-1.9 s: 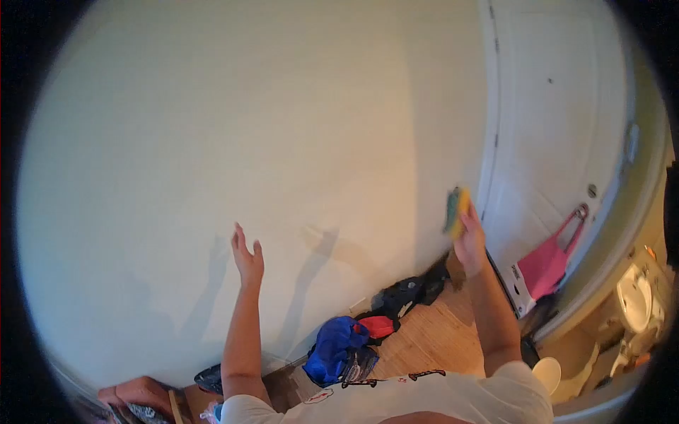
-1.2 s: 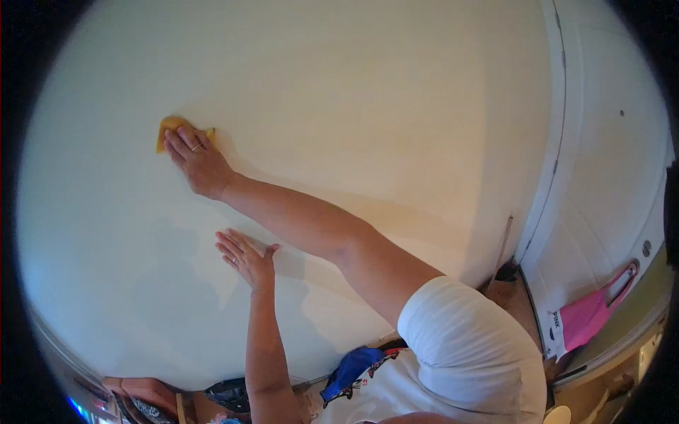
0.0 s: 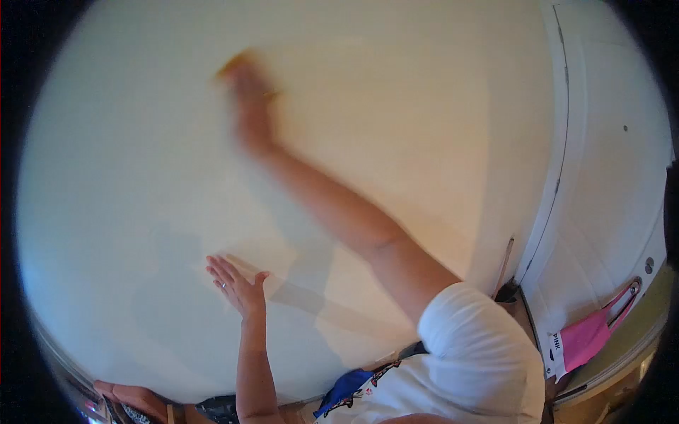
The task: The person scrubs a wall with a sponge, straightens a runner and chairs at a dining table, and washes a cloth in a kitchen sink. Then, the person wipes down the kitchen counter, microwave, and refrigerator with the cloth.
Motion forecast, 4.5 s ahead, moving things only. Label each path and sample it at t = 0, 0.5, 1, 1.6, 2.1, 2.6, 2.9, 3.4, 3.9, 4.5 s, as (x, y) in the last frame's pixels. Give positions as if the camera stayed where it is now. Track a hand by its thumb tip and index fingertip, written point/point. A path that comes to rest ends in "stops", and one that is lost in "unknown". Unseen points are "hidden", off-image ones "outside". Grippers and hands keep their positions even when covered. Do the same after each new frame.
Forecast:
yellow and green sponge: (242, 70) (440, 34) (333, 52) (501, 23) (518, 35) (491, 22) (485, 17) (526, 35) (413, 9) (545, 50)
left hand: (265, 272)/(216, 253) (261, 271)/(214, 253) (356, 236)/(320, 212) (444, 167)/(426, 137) (447, 168)/(417, 139) (402, 189)/(372, 169) (404, 188)/(389, 164) unknown
right hand: (250, 97)/(248, 73) (420, 35)/(424, 17) (338, 69)/(323, 57) (498, 34)/(498, 20) (508, 40)/(513, 28) (484, 31)/(489, 20) (472, 25)/(481, 17) (513, 32)/(519, 27) (414, 17)/(411, 1) (537, 46)/(540, 43)

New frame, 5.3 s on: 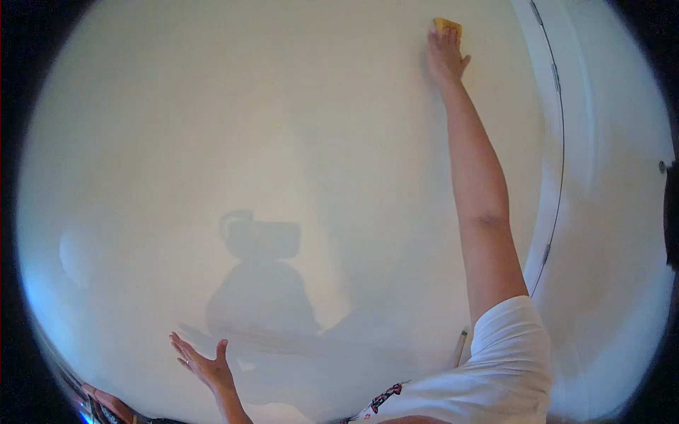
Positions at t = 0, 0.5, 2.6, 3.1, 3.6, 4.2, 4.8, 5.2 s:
yellow and green sponge: (448, 29) (346, 36) (449, 131) (509, 129) (522, 84) (509, 34) (507, 27) outside
left hand: (224, 341)/(176, 333) (284, 304)/(227, 293) (314, 288)/(263, 274) (315, 287)/(265, 271) (325, 285)/(264, 270) (320, 288)/(273, 273) (326, 289)/(272, 274) (312, 302)/(255, 281)
right hand: (402, 28)/(419, 11) (333, 73)/(343, 41) (448, 183)/(452, 141) (478, 150)/(500, 134) (495, 85)/(510, 77) (490, 31)/(498, 24) (491, 22)/(497, 17) outside

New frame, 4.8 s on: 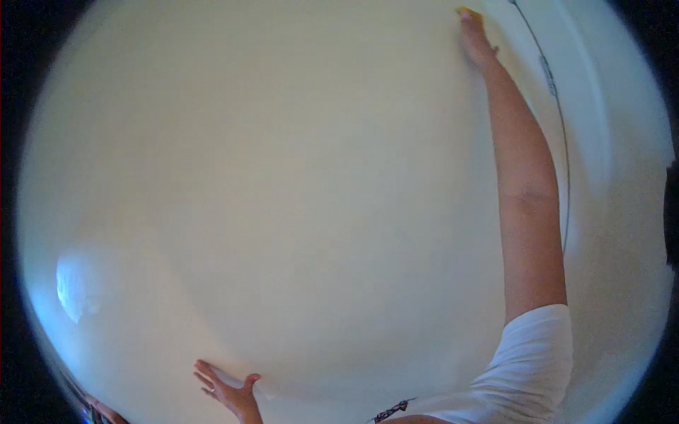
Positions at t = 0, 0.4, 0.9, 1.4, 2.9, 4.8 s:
yellow and green sponge: (470, 16) (165, 38) (192, 117) (465, 51) (363, 211) (544, 285)
left hand: (258, 377)/(196, 362) (236, 392)/(180, 368) (358, 307)/(305, 298) (435, 280)/(403, 283) (423, 396)/(394, 418) (517, 337)/(500, 342)
right hand: (444, 12)/(454, 5) (121, 65)/(138, 35) (191, 154)/(191, 109) (459, 72)/(459, 56) (369, 258)/(367, 206) (551, 280)/(543, 281)

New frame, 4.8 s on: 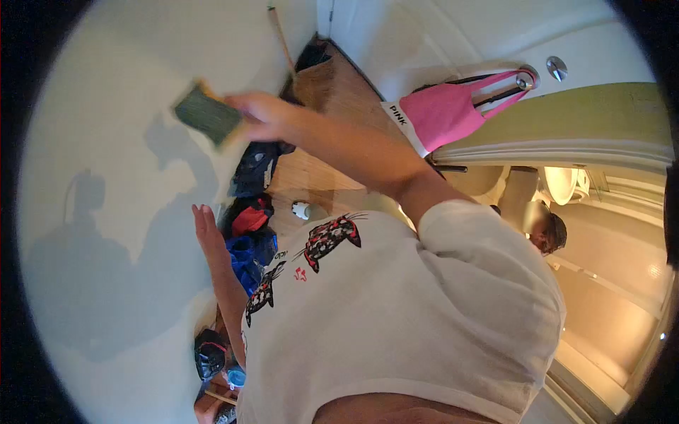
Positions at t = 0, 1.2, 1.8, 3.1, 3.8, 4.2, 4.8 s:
yellow and green sponge: (210, 114) (511, 150) (469, 102) hidden hidden hidden hidden
white door: (477, 53) (580, 113) (562, 100) (399, 63) (334, 58) (190, 121) (190, 121)
left hand: (202, 207)/(192, 205) (577, 134)/(569, 96) (518, 135)/(513, 105) (347, 88)/(312, 87) (349, 210)/(334, 216) (366, 197)/(356, 205) (356, 189)/(346, 194)
right hand: (223, 98)/(207, 103) (522, 136)/(523, 109) (469, 115)/(461, 120) (435, 167)/(428, 165) (424, 133)/(420, 140) (420, 139)/(418, 145) (409, 141)/(405, 145)

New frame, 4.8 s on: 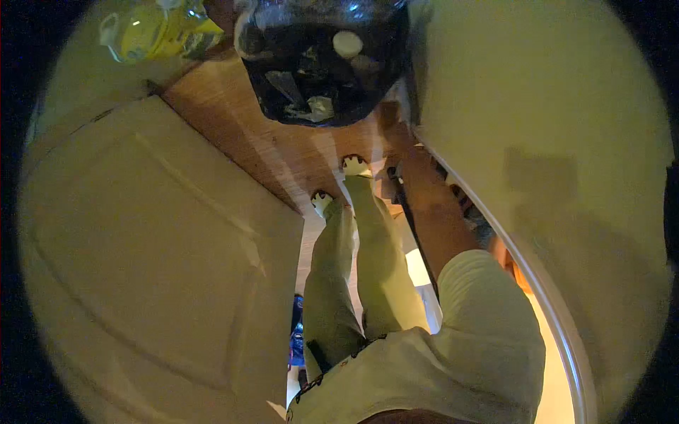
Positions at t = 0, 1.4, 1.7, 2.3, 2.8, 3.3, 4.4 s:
white door: (154, 254) outside outside outside hidden hidden hidden
left hand: (300, 343)/(298, 336) (315, 423)/(303, 420) outside (318, 422)/(312, 414) (292, 421)/(287, 410) (371, 391)/(373, 384) (406, 399)/(408, 394)
right hand: (391, 116)/(389, 122) outside outside outside (287, 417)/(291, 416) (258, 365)/(254, 360) (357, 401)/(353, 395)

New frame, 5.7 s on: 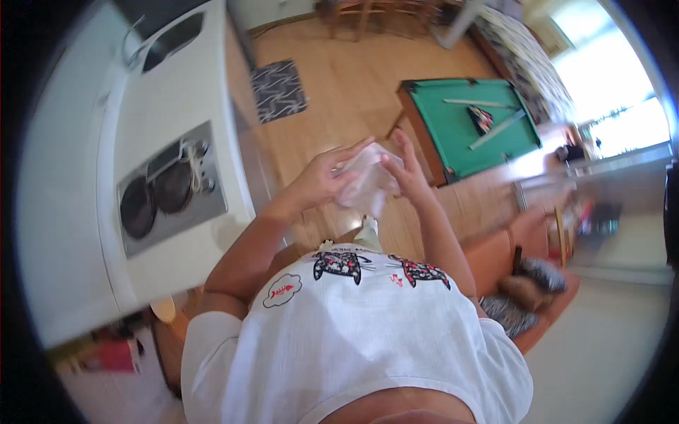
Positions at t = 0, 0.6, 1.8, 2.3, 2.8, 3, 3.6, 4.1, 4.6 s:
pale pink cloth: (366, 180) (344, 113) (309, 164) (464, 172) (530, 214) (528, 217) (517, 191) (503, 182) (452, 185)
dark brown spray bottle: (517, 260) (517, 260) (517, 260) (517, 260) (517, 260) (517, 260) (517, 260) (515, 260) (523, 219)
left hand: (356, 175)/(366, 140) (320, 129)/(299, 106) (335, 197)/(331, 202) (473, 206)/(469, 215) (520, 233)/(523, 241) (520, 231)/(525, 237) (532, 210)/(535, 209) (530, 190)/(526, 186) (481, 169)/(480, 173)
right hand: (387, 154)/(392, 136) (374, 71)/(358, 75) (312, 95)/(311, 104) (441, 120)/(450, 129) (411, 231)/(409, 233) (426, 264)/(422, 261) (522, 266)/(520, 263) (522, 259)/(519, 258) (529, 212)/(528, 213)

